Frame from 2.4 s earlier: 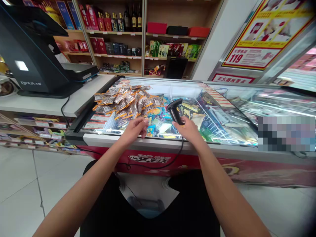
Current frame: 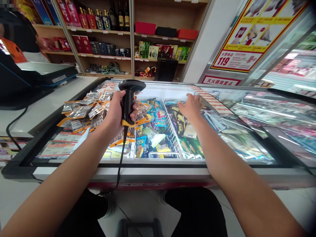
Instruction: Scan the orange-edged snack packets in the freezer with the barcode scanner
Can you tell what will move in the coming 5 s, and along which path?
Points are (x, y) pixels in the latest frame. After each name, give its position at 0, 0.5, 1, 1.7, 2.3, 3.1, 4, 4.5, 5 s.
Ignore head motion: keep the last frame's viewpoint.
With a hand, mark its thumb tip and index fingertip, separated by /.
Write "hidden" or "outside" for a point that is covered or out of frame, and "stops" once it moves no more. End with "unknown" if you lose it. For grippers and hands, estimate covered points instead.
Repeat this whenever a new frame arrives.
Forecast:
black corded barcode scanner: (129, 99) (130, 101) (134, 103) (130, 101) (131, 103) (140, 113) (129, 103) (136, 107) (136, 107)
orange-edged snack packet: (142, 111) (144, 112) (158, 97) (171, 104) (177, 106) (177, 106) (177, 106) hidden hidden
orange-edged snack packet: hidden hidden hidden (142, 116) (142, 115) (158, 110) (193, 109) stops
orange-edged snack packet: hidden hidden hidden hidden hidden hidden (140, 116) (157, 95) (159, 95)
left hand: (126, 84)/(134, 97) (128, 86)/(135, 99) (133, 89)/(138, 102) (128, 87)/(134, 99) (131, 90)/(134, 100) (145, 106)/(142, 115) (129, 89)/(135, 99) (138, 96)/(141, 105) (138, 95)/(142, 105)
right hand: (177, 103)/(184, 98) (144, 120)/(146, 118) (159, 106)/(163, 103) (177, 101)/(179, 98) (143, 115)/(140, 109) (152, 116)/(151, 108) (141, 116)/(140, 117) (158, 105)/(162, 99) (162, 102)/(165, 97)

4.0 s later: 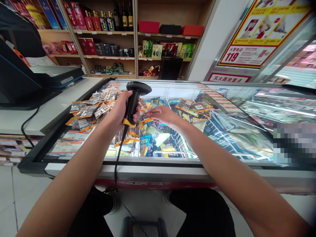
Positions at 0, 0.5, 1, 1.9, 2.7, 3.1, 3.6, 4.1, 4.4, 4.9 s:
black corded barcode scanner: (133, 101) (140, 105) (141, 106) (131, 99) (131, 99) (144, 111) (146, 115) (143, 110) (130, 99) (134, 100)
orange-edged snack packet: (145, 115) (161, 94) (164, 94) (185, 105) (185, 105) hidden hidden hidden hidden hidden
orange-edged snack packet: hidden hidden hidden (144, 113) (141, 121) (171, 99) (171, 99) (174, 103) (179, 106) (189, 111)
left hand: (133, 88)/(139, 98) (143, 94)/(146, 103) (143, 94)/(147, 104) (128, 84)/(137, 94) (130, 83)/(137, 95) (149, 103)/(147, 115) (151, 108)/(147, 121) (147, 102)/(146, 113) (130, 83)/(136, 95) (132, 85)/(139, 96)
right hand: (145, 115)/(145, 116) (163, 103)/(167, 97) (167, 100)/(170, 95) (158, 111)/(151, 109) (140, 112)/(142, 116) (172, 96)/(173, 100) (172, 95)/(175, 99) (177, 97)/(178, 101) (166, 99)/(167, 101) (149, 108)/(151, 111)

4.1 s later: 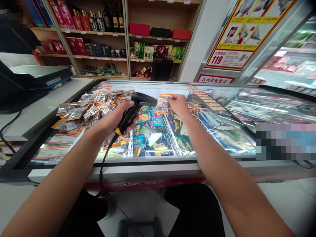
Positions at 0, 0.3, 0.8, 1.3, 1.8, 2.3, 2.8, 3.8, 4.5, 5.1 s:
black corded barcode scanner: (132, 111) (119, 100) (123, 101) (131, 107) (128, 104) (116, 99) (121, 100) (132, 109) (116, 99) (118, 99)
orange-edged snack packet: (163, 103) (168, 106) (177, 110) hidden hidden hidden hidden hidden hidden hidden
orange-edged snack packet: hidden hidden (137, 119) (159, 101) (158, 104) (174, 113) hidden hidden hidden hidden
orange-edged snack packet: hidden hidden hidden hidden hidden (130, 119) (142, 108) (159, 108) (166, 109) (166, 109)
left hand: (135, 102)/(135, 113) (118, 84)/(125, 96) (120, 86)/(128, 96) (133, 98)/(135, 108) (129, 92)/(133, 103) (112, 83)/(121, 95) (121, 85)/(127, 97) (135, 102)/(135, 114) (114, 86)/(120, 96) (115, 85)/(122, 96)
right hand: (167, 98)/(168, 101) (155, 100)/(157, 101) (139, 109)/(142, 111) (163, 93)/(166, 96) (163, 95)/(165, 97) (136, 110)/(139, 117) (146, 98)/(148, 104) (157, 96)/(159, 102) (128, 122)/(137, 116) (134, 118)/(134, 118)

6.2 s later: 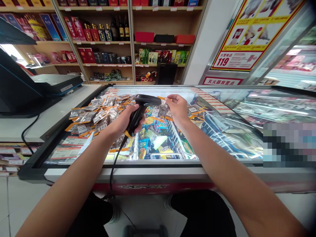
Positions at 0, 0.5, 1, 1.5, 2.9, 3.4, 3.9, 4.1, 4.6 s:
black corded barcode scanner: (138, 112) (137, 110) (122, 100) (123, 102) (122, 103) (123, 103) (124, 103) (127, 104) (140, 115)
orange-edged snack packet: (160, 109) (168, 109) (167, 115) (167, 115) hidden hidden hidden hidden hidden
orange-edged snack packet: hidden hidden (123, 138) (126, 137) (169, 115) hidden hidden hidden hidden
orange-edged snack packet: hidden hidden hidden hidden (136, 107) (136, 107) (137, 109) (151, 106) (168, 103)
left hand: (142, 105)/(142, 116) (138, 102)/(141, 111) (117, 89)/(127, 99) (118, 88)/(127, 100) (120, 90)/(127, 100) (120, 91)/(127, 100) (120, 93)/(126, 101) (125, 93)/(131, 101) (141, 109)/(144, 119)
right hand: (165, 98)/(167, 98) (171, 98)/(172, 97) (128, 128)/(132, 128) (129, 134)/(131, 127) (143, 121)/(145, 112) (161, 113)/(167, 110) (145, 109)/(142, 109) (160, 101)/(156, 102) (167, 96)/(172, 97)

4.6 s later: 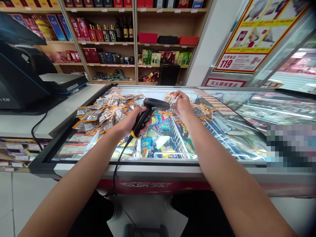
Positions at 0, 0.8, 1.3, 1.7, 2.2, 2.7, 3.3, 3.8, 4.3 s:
black corded barcode scanner: (145, 115) (118, 99) (122, 99) (131, 104) (141, 112) (142, 110) (121, 98) (128, 101) (144, 113)
orange-edged snack packet: (172, 103) (170, 110) (170, 110) hidden hidden hidden hidden hidden hidden
orange-edged snack packet: hidden (135, 108) (137, 110) (149, 109) (165, 106) (163, 107) hidden hidden hidden
orange-edged snack packet: hidden hidden hidden hidden hidden hidden (133, 109) (139, 113) (166, 99)
left hand: (147, 109)/(149, 118) (112, 88)/(119, 98) (117, 89)/(124, 97) (130, 94)/(134, 102) (143, 108)/(142, 117) (144, 107)/(143, 116) (117, 86)/(124, 97) (126, 90)/(132, 100) (147, 109)/(144, 122)
right hand: (171, 97)/(176, 98) (180, 92)/(171, 97) (137, 117)/(139, 113) (155, 114)/(151, 102) (169, 110)/(158, 99) (166, 110)/(155, 96) (152, 107)/(148, 105) (140, 111)/(144, 109) (165, 98)/(169, 97)

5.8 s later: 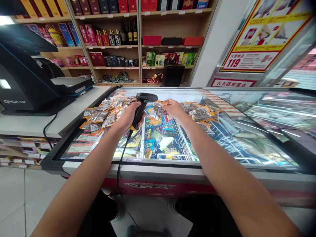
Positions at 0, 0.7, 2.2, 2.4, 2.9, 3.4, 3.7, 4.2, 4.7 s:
black corded barcode scanner: (141, 108) (127, 101) (142, 110) (134, 103) (123, 98) (125, 100) (132, 102) (140, 112) (140, 110)
orange-edged snack packet: (157, 111) (170, 109) hidden hidden hidden hidden hidden hidden hidden
orange-edged snack packet: hidden hidden (159, 110) (167, 109) (166, 111) hidden hidden hidden hidden
orange-edged snack packet: hidden hidden hidden hidden hidden (137, 121) (150, 108) (164, 103) (167, 104)
left hand: (143, 99)/(144, 108) (124, 89)/(129, 99) (145, 105)/(144, 113) (133, 95)/(137, 103) (119, 90)/(124, 100) (123, 92)/(128, 100) (130, 96)/(135, 103) (142, 108)/(140, 120) (142, 106)/(140, 118)
right hand: (161, 105)/(162, 104) (175, 100)/(182, 92) (163, 98)/(163, 102) (169, 102)/(171, 100) (122, 129)/(130, 128) (138, 112)/(141, 113) (154, 101)/(155, 102) (166, 96)/(167, 98) (171, 95)/(171, 98)

